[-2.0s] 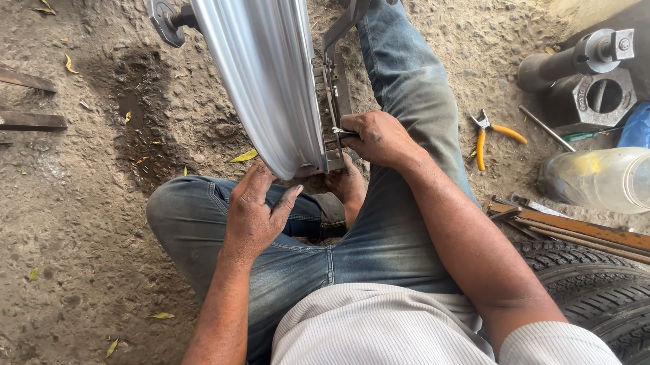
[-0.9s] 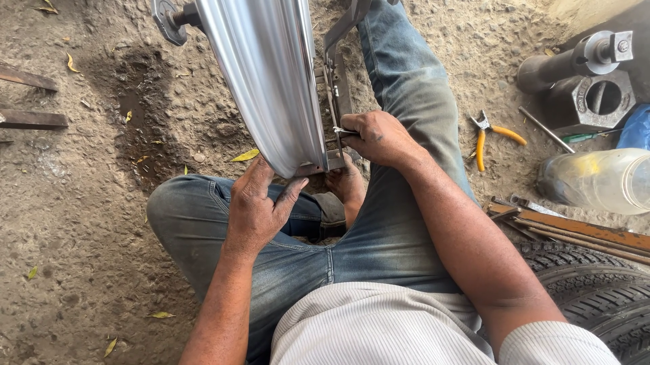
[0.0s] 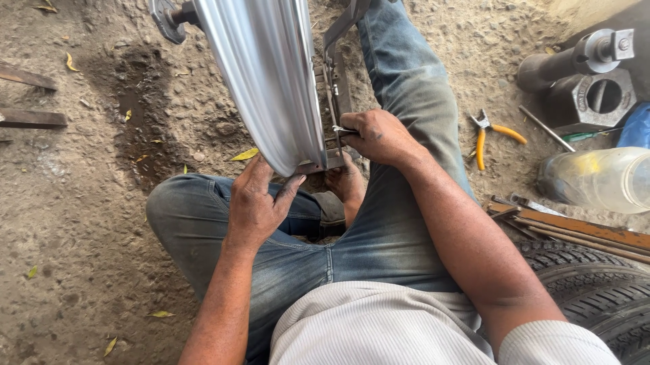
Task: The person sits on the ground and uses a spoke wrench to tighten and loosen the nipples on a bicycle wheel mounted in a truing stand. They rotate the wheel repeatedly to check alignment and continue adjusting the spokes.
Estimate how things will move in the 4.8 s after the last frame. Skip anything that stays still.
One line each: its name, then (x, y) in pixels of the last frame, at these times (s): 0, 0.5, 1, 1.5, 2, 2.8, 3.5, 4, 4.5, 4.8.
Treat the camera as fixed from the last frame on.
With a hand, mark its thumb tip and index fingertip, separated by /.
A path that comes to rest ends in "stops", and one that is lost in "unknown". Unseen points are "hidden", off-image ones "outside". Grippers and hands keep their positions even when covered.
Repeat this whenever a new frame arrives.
silver spoked wheel: (270, 76) (264, 75) (265, 76) (267, 76) (265, 75) (264, 75) (260, 71) (258, 71) (252, 62) (255, 57)
left hand: (300, 179)/(286, 159) (299, 182)/(285, 165) (300, 180)/(284, 159) (304, 166)/(296, 165) (252, 175)/(242, 140) (260, 130)/(261, 123) (303, 173)/(284, 163) (293, 172)/(284, 166) (297, 172)/(292, 164) (300, 167)/(291, 158)

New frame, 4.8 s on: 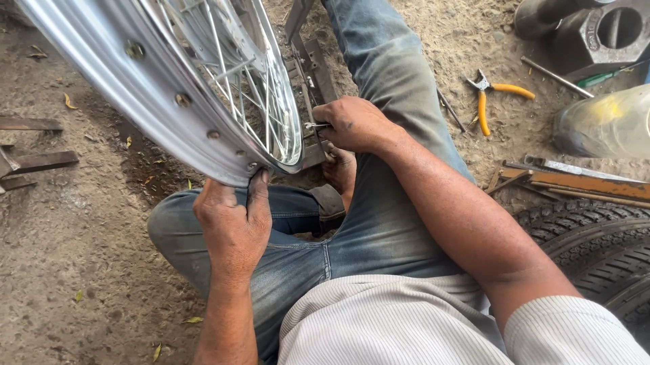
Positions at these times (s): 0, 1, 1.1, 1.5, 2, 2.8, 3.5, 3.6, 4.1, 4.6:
silver spoked wheel: (198, 71) (178, 55) (167, 53) (131, 49) (127, 47) (117, 61) (127, 47) (131, 68) (140, 84) (129, 88)
small metal spoke wrench: (315, 126) (310, 100) (296, 96) hidden hidden (252, 117) (281, 128) (289, 131) (318, 142) (306, 155)
left hand: (267, 172)/(257, 165) (193, 153)/(213, 135) (182, 152)/(206, 135) (174, 158)/(211, 146) (182, 163)/(218, 147) (187, 184)/(186, 156) (199, 170)/(226, 142) (192, 186)/(229, 143) (183, 186)/(228, 141) (170, 191)/(218, 144)
right hand: (328, 132)/(325, 125) (324, 113)/(316, 100) (318, 106)/(312, 94) (241, 135)/(233, 126) (205, 107)/(203, 58) (267, 131)/(260, 120) (282, 147)/(272, 139) (285, 145)/(274, 141) (276, 127)/(283, 108) (270, 136)/(292, 133)

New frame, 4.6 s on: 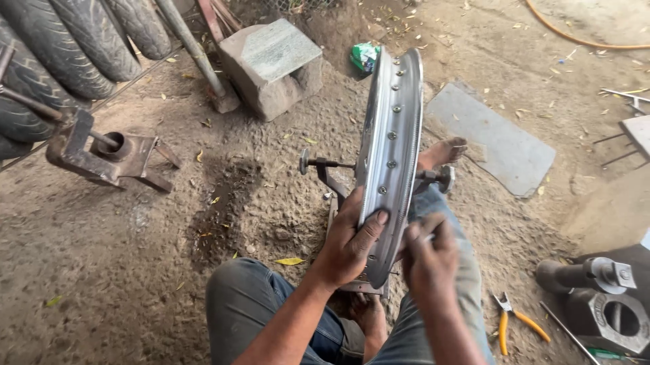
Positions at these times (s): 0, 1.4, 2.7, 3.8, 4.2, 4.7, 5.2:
small metal spoke wrench: (427, 238) hidden (399, 224) (405, 240) (407, 242) (408, 246) (409, 250)
left hand: (382, 212)/(394, 208) (386, 225)/(388, 213) (382, 215)/(384, 210) (379, 223)/(381, 233) (377, 227)/(380, 232) (377, 231)/(384, 237) (369, 236)/(373, 246)
right hand: (413, 219)/(423, 224) (415, 209)/(417, 204) (409, 222)/(404, 230) (393, 247)/(397, 246) (397, 242)/(402, 242) (380, 247)/(382, 250) (389, 252)/(396, 248)

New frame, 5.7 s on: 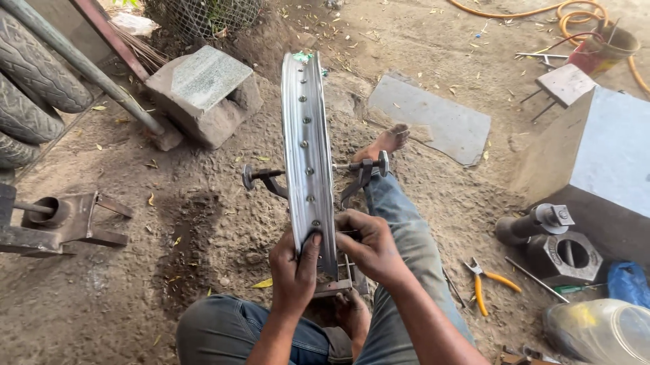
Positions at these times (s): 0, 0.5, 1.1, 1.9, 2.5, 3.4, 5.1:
silver spoked wheel: (310, 167) (314, 173) (309, 173) (310, 175) (308, 177) (311, 199) (315, 225)
left hand: (315, 238)/(318, 237) (316, 236)/(323, 237) (314, 238)/(322, 233) (311, 231)/(321, 235) (307, 221)/(317, 225) (310, 237)/(317, 233) (305, 226)/(311, 228)
right hand: (333, 236)/(331, 232) (332, 236)/(333, 234) (335, 228)/(341, 227) (335, 226)/(337, 245) (339, 241)/(327, 251) (347, 221)/(348, 217) (337, 194)/(343, 199)

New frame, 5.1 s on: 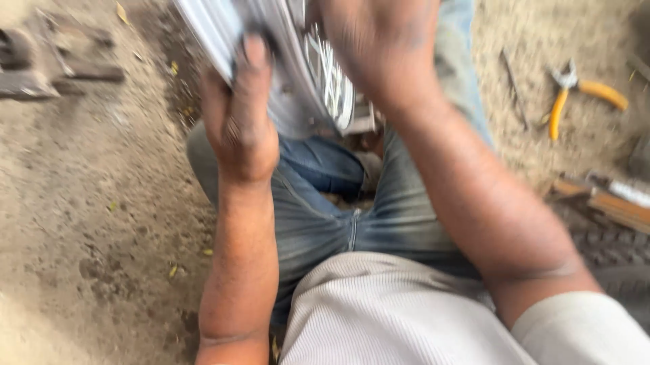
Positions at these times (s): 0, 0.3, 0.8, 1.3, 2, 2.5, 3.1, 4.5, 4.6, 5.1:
silver spoked wheel: (284, 51) outside outside outside (251, 4) (275, 103) (199, 16) outside outside outside
small metal spoke wrench: hidden (344, 20) (289, 58) (285, 63) (291, 98) (307, 101) hidden (272, 115) (280, 113) hidden
left hand: (255, 60)/(285, 54) (253, 50)/outside (249, 47)/(285, 52) (253, 39)/(285, 52) (287, 84)/(298, 101) (317, 116)/(296, 114) (231, 134)/(226, 84) (245, 110)/(254, 101) (247, 108)/(259, 98) (249, 121)/(250, 116)
right hand: outside (323, 10)/outside (316, 81)/(316, 66) (308, 107)/(296, 74) (313, 161)/(297, 102) (392, 177)/(360, 119) outside (307, 118)/(328, 108) (293, 113)/(325, 113) (306, 86)/(301, 66)

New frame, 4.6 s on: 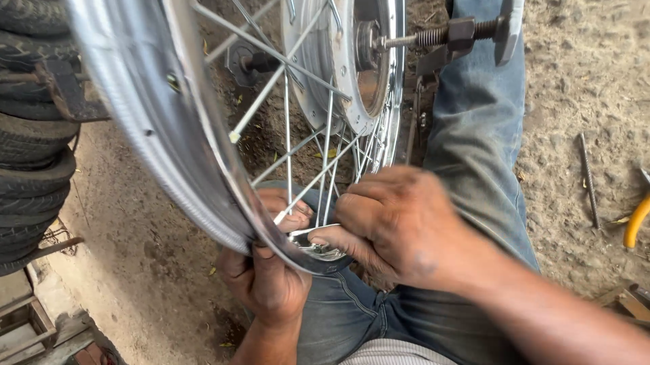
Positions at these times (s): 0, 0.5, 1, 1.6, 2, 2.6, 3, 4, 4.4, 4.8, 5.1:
silver spoked wheel: (259, 112) (266, 104) (258, 113) (271, 119) (301, 111) (289, 107) (290, 111) (287, 116) (280, 110) (299, 114) (302, 119)
small metal spoke wrench: (310, 232) hidden hidden (325, 229) (367, 194) (331, 227) (334, 203) (340, 228) (347, 201) (342, 194) (330, 192)
left hand: (268, 241)/(290, 218) (276, 236)/(286, 217) (278, 243)/(293, 224) (276, 239)/(311, 223) (294, 225)/(310, 186) (282, 236)/(311, 220) (288, 232)/(321, 198) (294, 237)/(329, 222) (301, 246)/(313, 209) (293, 234)/(303, 169) (285, 245)/(320, 189)
right hand: (321, 237)/(360, 237) (327, 241)/(329, 216) (326, 248)/(339, 230) (331, 237)/(377, 227) (388, 203)/(382, 194) (350, 233)/(341, 218) (376, 223)/(361, 207) (346, 236)/(351, 231) (373, 224)/(384, 217) (368, 209)/(359, 193) (355, 202)/(349, 195)

